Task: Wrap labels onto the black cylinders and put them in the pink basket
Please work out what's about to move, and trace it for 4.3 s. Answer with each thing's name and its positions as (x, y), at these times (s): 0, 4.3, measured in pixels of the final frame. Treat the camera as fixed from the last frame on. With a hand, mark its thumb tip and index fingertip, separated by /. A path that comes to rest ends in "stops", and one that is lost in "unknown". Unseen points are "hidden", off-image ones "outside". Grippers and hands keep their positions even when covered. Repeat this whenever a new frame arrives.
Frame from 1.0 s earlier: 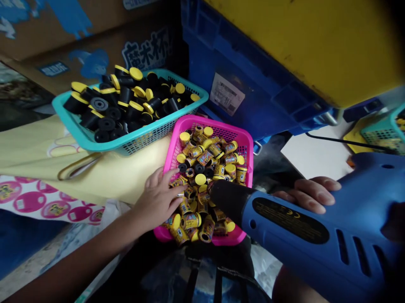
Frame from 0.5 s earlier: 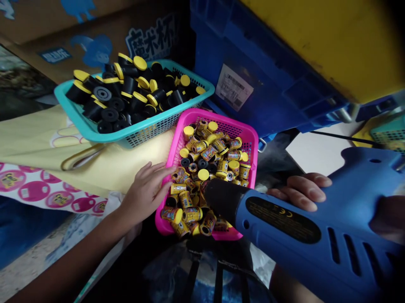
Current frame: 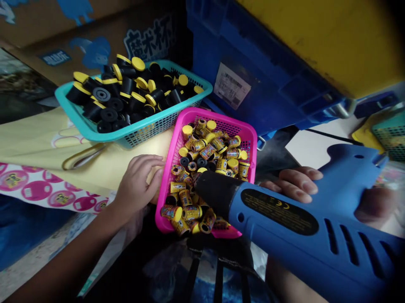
blue heat gun: (313, 217) (321, 227)
left hand: (160, 170)/(164, 167) (177, 182)/(182, 182)
right hand: (390, 195)/(314, 180) outside/(322, 188)

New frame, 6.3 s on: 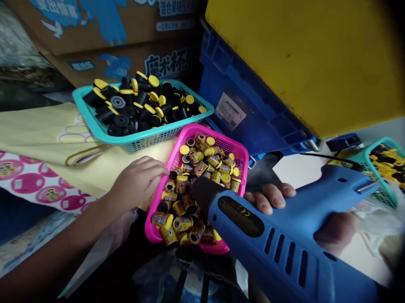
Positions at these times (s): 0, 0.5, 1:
blue heat gun: (278, 227) (295, 219) (291, 217)
left hand: (161, 172)/(169, 174) (195, 155)/(197, 148) (178, 200)/(183, 199)
right hand: (362, 222)/(291, 193) (360, 214)/(304, 191) (375, 221)/(303, 192)

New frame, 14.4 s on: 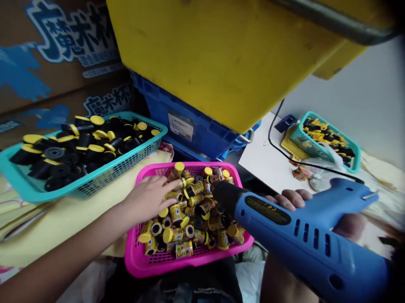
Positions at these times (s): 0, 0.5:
blue heat gun: (304, 227) (297, 217)
left hand: (178, 197)/(181, 182) (183, 175)/(188, 172)

